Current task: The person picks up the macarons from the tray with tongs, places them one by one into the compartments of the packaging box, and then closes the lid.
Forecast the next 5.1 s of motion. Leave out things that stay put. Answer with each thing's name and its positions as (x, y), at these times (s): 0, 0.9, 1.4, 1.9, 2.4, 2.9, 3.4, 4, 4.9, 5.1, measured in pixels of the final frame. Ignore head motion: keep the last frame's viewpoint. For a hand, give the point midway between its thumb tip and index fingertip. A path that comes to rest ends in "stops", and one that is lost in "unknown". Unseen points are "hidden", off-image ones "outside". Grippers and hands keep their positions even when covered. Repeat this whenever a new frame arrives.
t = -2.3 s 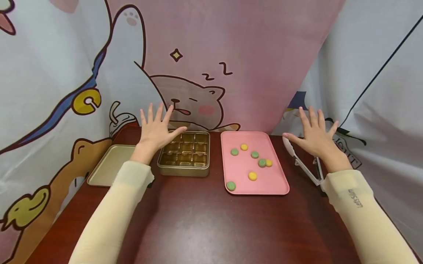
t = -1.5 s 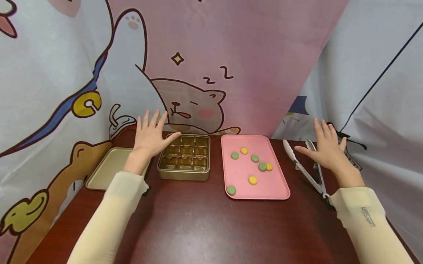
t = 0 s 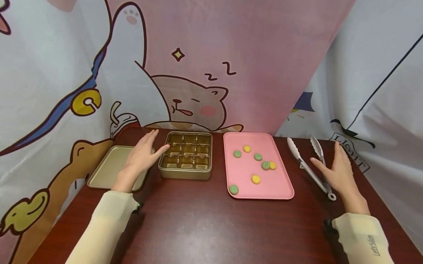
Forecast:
white-tipped metal tongs: (314, 167) (314, 167) (314, 167) (314, 167) (313, 166) (313, 165) (314, 160) (310, 156) (295, 177) (293, 181)
left hand: (167, 138) (167, 147) (169, 152) (171, 157) stops
right hand: (332, 150) (329, 160) (328, 164) (325, 169) (324, 170) (322, 172) (322, 169) (324, 165) (308, 180) (306, 185)

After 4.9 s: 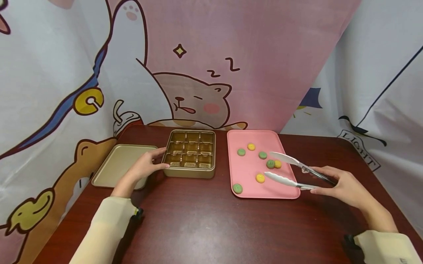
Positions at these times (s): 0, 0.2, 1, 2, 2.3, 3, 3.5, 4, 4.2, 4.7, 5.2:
white-tipped metal tongs: (301, 177) (299, 181) (295, 185) (294, 184) (292, 184) (288, 179) (281, 174) (276, 170) (273, 169) (265, 165) (254, 163)
yellow macaron: (260, 178) (260, 178) (260, 178) (259, 177) (258, 176) (253, 172) (247, 169) (241, 165) (239, 165) (231, 160) (221, 159)
right hand: (314, 180) (313, 185) (308, 189) (307, 187) (306, 187) (300, 182) (295, 177) (290, 173) (287, 172) (279, 168) (269, 166)

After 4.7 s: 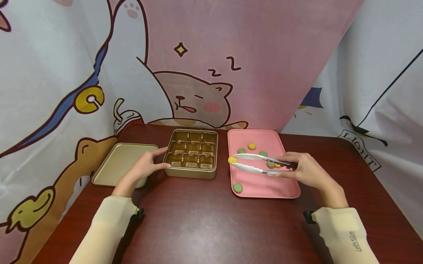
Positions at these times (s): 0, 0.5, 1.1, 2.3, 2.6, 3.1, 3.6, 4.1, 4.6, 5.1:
white-tipped metal tongs: (266, 165) (255, 163) (246, 161) (240, 162) (242, 161) (249, 162) (259, 167) (266, 174) (269, 181) (271, 186)
yellow macaron: (232, 160) (222, 158) (214, 158) (207, 167) stops
right hand: (280, 168) (269, 165) (260, 165) (255, 165) (257, 164) (264, 165) (274, 170) (282, 177) (285, 182) (286, 187)

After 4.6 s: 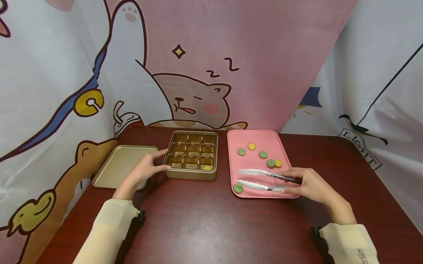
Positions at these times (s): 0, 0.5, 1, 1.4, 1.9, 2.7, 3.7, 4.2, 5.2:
white-tipped metal tongs: (269, 181) (271, 186) (270, 187) (269, 186) (269, 185) (269, 181) (263, 169) (259, 161) (243, 154)
green macaron: (238, 188) (238, 188) (238, 188) (238, 186) (237, 184) (237, 178) (231, 165) (228, 155) (214, 148)
right hand: (285, 182) (286, 187) (285, 187) (285, 185) (284, 185) (285, 181) (278, 171) (274, 164) (257, 157)

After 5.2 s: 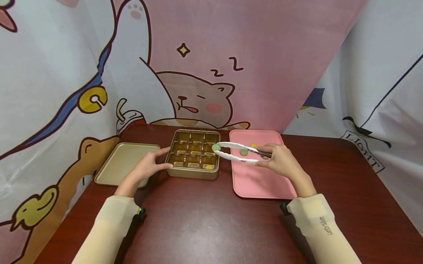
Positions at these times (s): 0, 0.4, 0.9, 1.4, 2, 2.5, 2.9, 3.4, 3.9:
white-tipped metal tongs: (245, 154) (242, 153) (241, 152) (249, 152) (256, 152) (260, 153) (262, 155) stops
green macaron: (216, 147) (213, 148) (209, 155) stops
right hand: (260, 157) (256, 156) (257, 156) (263, 156) (271, 155) (277, 157) (278, 159) (279, 161) (279, 163)

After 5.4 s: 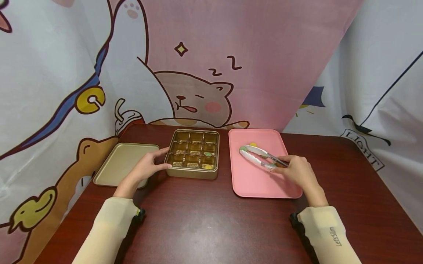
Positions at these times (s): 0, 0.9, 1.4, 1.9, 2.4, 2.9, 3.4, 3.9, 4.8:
white-tipped metal tongs: (266, 158) (264, 156) (262, 153) (258, 150) (251, 148) (242, 146) (238, 147) (238, 146) (256, 146)
green macaron: (243, 149) (241, 146) (239, 143) (235, 141) (227, 138) (219, 136) (216, 137) (211, 144) (211, 144)
right hand: (280, 165) (279, 162) (277, 160) (272, 156) (266, 153) (256, 151) (252, 151) (252, 151) (271, 153)

